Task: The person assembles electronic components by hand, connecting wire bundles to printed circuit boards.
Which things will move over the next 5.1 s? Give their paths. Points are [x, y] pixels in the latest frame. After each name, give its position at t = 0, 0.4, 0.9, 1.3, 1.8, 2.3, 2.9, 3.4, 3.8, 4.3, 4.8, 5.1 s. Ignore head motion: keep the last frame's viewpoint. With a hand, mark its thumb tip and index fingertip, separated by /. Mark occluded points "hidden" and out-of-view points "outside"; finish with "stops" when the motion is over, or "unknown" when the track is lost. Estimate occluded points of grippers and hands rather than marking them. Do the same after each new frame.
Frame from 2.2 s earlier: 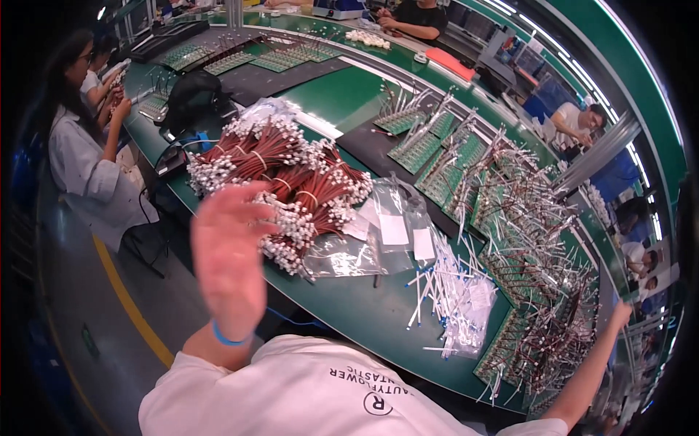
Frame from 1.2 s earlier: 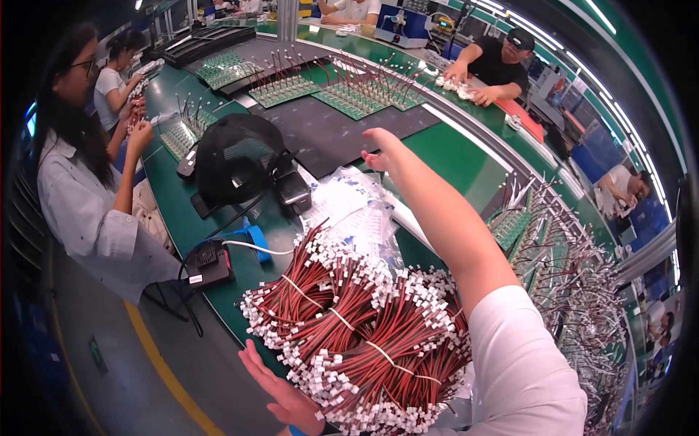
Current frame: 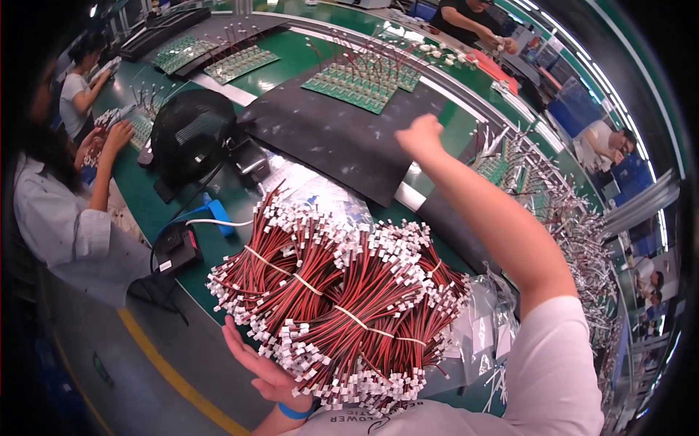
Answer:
green circuit board strip with red wires: [344, 94] [346, 91] [350, 103] [371, 116] [597, 398] outside [484, 413] [489, 424] [485, 429] [483, 431] [442, 429] [444, 422]
green circuit board strip with red wires: [356, 80] [359, 78] [367, 93] [410, 112] [623, 393] [567, 434] [535, 422] outside outside outside [528, 351] [486, 304]
left hand: [250, 383]/[225, 323] [254, 383]/[226, 326] [244, 376]/[225, 321] [231, 356]/[224, 317] [235, 367]/[209, 334] outside/[515, 423] [489, 423]/[501, 397] [482, 431]/[493, 404] outside/[490, 409] outside/[485, 412] outside/[460, 410] outside/[462, 408]
right hand: [404, 132]/[423, 123] [374, 98]/[400, 92] [409, 95]/[411, 99] [396, 106]/[402, 99] [631, 333]/[622, 325] [547, 425]/[544, 409] [546, 426]/[545, 409] [519, 419]/[515, 403] [513, 427]/[510, 409] [512, 432]/[506, 412] [514, 295]/[502, 287] [487, 252]/[480, 254]

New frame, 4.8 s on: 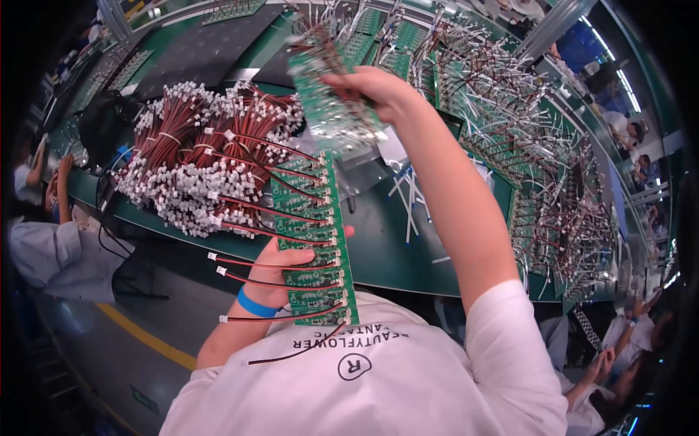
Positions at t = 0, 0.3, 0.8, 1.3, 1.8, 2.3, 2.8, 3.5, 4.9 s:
green circuit board strip with red wires: [311, 240] [308, 228] [348, 203] [375, 152] [394, 145] [401, 159] [371, 156] [419, 157] [397, 175]
green circuit board strip with red wires: [333, 96] [313, 102] [320, 94] stops
white ribbon cable with blue tips: hidden hidden hidden [439, 159] [479, 154] hidden hidden [506, 166] [430, 223]
left hand: [313, 253]/[331, 214] [301, 244]/[325, 206] [317, 172]/[381, 181] [353, 100]/[412, 127] [376, 100]/[422, 122] [388, 114]/[430, 136] [424, 191]/[367, 96] [395, 113]/[451, 153] [389, 132]/[432, 149]
right hand: [327, 77]/[325, 83] [322, 77]/[322, 83] [451, 179]/[454, 165] [437, 158]/[439, 156] [485, 160]/[487, 157] [456, 187]/[456, 180] [450, 168]/[442, 182] [484, 164]/[483, 160] [409, 227]/[414, 219]

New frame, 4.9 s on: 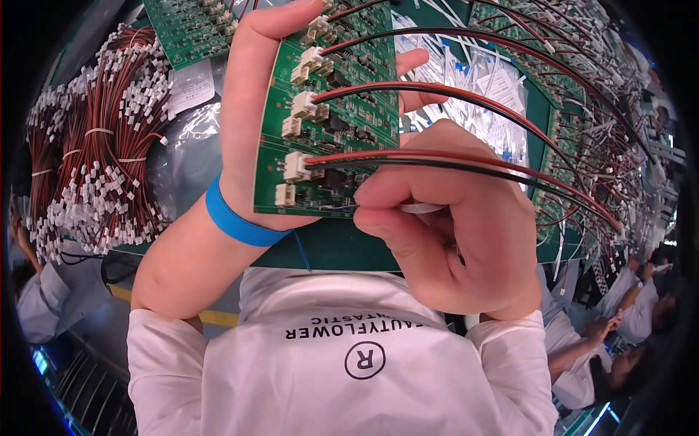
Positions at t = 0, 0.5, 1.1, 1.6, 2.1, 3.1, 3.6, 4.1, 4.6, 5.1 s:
green circuit board strip with red wires: [333, 87] [334, 99] [333, 99] [327, 101] [313, 101] [247, 33] [302, 40] [324, 53] [344, 78] [344, 83]
white ribbon cable with blue tips: [415, 207] [435, 213] [422, 207] [407, 216] [386, 219] [300, 66] [359, 81] [410, 166] [425, 287] [427, 291]
white ribbon cable with blue tips: hidden hidden hidden hidden hidden [485, 131] [483, 123] [443, 152] [408, 178] [409, 190]
left hand: outside/[416, 23] [285, 5]/[418, 24] [276, 17]/[419, 31] [264, 33]/[388, 37] [278, 29]/[392, 34] [163, 15]/outside outside outside/[388, 5] [296, 11]/[382, 29] [298, 11]/[388, 41]
right hand: [364, 215]/[372, 201] [377, 212]/[385, 212] [367, 207]/[378, 192] [356, 208]/[361, 200] [333, 202]/[334, 193] [465, 169]/[445, 136] [495, 132]/[422, 125] [442, 158]/[436, 148] [365, 182]/[364, 168] [368, 173]/[370, 170]

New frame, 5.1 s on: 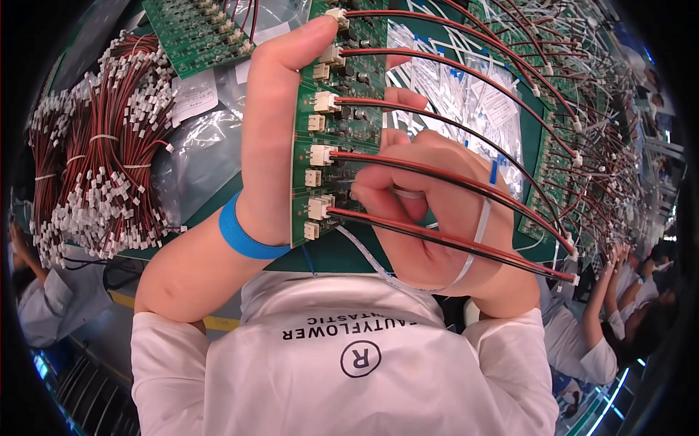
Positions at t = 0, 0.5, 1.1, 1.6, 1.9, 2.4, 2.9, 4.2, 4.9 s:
green circuit board strip with red wires: [344, 93] [347, 102] [340, 98] [309, 59] [179, 50] [175, 51] [248, 30] [314, 83] [325, 88]
white ribbon cable with blue tips: [426, 290] [427, 270] [401, 259] [361, 231] [377, 172] [350, 151] [332, 287] [397, 306] [396, 292]
white ribbon cable with blue tips: [407, 194] [400, 193] [385, 181] [372, 171] [363, 152] [348, 121] [313, 242] [403, 277] [407, 265]
white ribbon cable with blue tips: hidden hidden hidden hidden hidden [469, 11] [480, 35] [393, 185] [379, 180]
left hand: [300, 24]/[385, 50] [313, 38]/[387, 50] [302, 52]/[366, 43] [263, 22]/[354, 15] [109, 71]/outside [111, 67]/outside [160, 13]/outside [218, 52]/[358, 19] [238, 51]/[375, 28]
right hand: [368, 179]/[371, 177] [375, 196]/[365, 170] [358, 196]/[348, 175] [364, 181]/[364, 139] [434, 70]/[455, 61] [474, 11]/[476, 16] [487, 45]/[480, 21] [386, 189]/[379, 171] [388, 180]/[367, 163]

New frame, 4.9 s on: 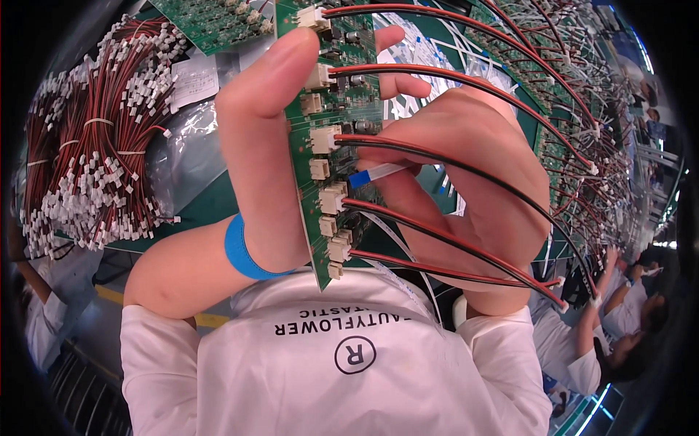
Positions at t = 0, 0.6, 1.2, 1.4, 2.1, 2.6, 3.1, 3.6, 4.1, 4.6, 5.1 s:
green circuit board strip with red wires: [333, 76] [339, 83] [349, 85] [348, 81] [338, 70] [337, 72] [337, 75] [336, 74] [246, 59] [329, 46] [330, 58]
white ribbon cable with blue tips: [399, 283] [391, 268] [427, 277] [430, 275] [375, 274] [382, 273] [388, 273] [393, 242] [397, 213] [330, 315] [362, 325]
white ribbon cable with blue tips: [410, 256] [391, 236] [392, 203] [397, 216] [408, 250] [401, 241] [395, 234] [386, 222] [427, 196] [325, 263] [363, 288]
white ribbon cable with blue tips: [384, 170] [364, 181] [395, 136] [379, 136] [432, 196] [446, 225] [420, 234] [393, 231] [431, 72] [342, 205] [391, 221]
left hand: [251, 32]/[384, 22] [294, 66]/[374, 35] [381, 147]/[340, 19] [355, 106]/[327, 17] [297, 31]/[377, 39] unknown
right hand: [392, 171]/[376, 151] [380, 179]/[376, 137] [375, 156]/[378, 124] [384, 152]/[383, 122] [374, 144]/[379, 122] [371, 167]/[384, 130] [370, 174]/[371, 144] [358, 166]/[356, 150] [438, 106]/[461, 96] [461, 65]/[463, 74] [421, 65]/[426, 51]

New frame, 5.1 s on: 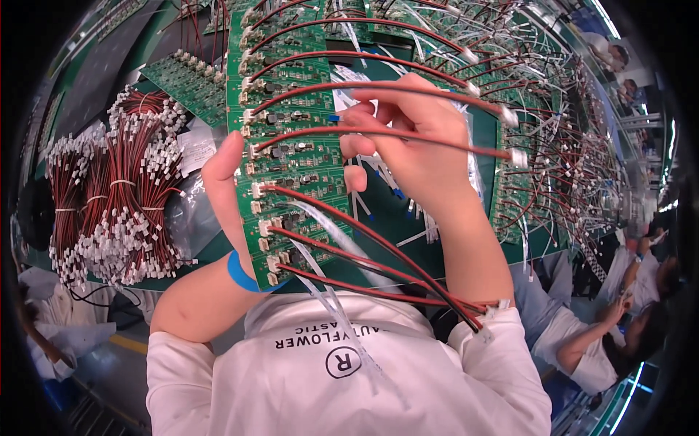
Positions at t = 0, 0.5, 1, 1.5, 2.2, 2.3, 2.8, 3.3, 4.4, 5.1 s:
green circuit board strip with red wires: [286, 136] [295, 141] [309, 150] [307, 153] [323, 155] [321, 154] [268, 134] [307, 125] [300, 130] [307, 139]
white ribbon cable with blue tips: [333, 316] [333, 333] [341, 294] [340, 285] [358, 279] [359, 281] [374, 270] hidden [315, 308] [332, 301]
white ribbon cable with blue tips: [331, 289] [325, 293] [344, 267] [343, 261] [351, 250] [351, 248] [373, 239] hidden [313, 278] [334, 275]
white ribbon cable with blue tips: [344, 240] [352, 246] [374, 238] [369, 230] [366, 232] [364, 233] [372, 211] [275, 239] [336, 238] [361, 243]
white ribbon cable with blue tips: [355, 118] [389, 130] [362, 179] [366, 178] [367, 183] [363, 182] [339, 148] hidden [341, 208] [385, 206]
left hand: [230, 122]/[338, 103] [244, 119]/[351, 114] [264, 126]/[344, 122] [278, 133]/[330, 151] [281, 118]/[353, 120] [276, 115]/[351, 117] [231, 109]/[306, 93] [226, 92]/[359, 81] [245, 96]/[354, 88] [259, 102]/[350, 104]
right hand: [358, 120]/[359, 107] [371, 140]/[364, 126] [338, 172]/[334, 161] [339, 172]/[339, 159] [347, 186]/[338, 168] [341, 186]/[342, 172] [324, 169]/[337, 109] [502, 62]/[470, 68] [399, 103]/[384, 87] [360, 133]/[355, 119]

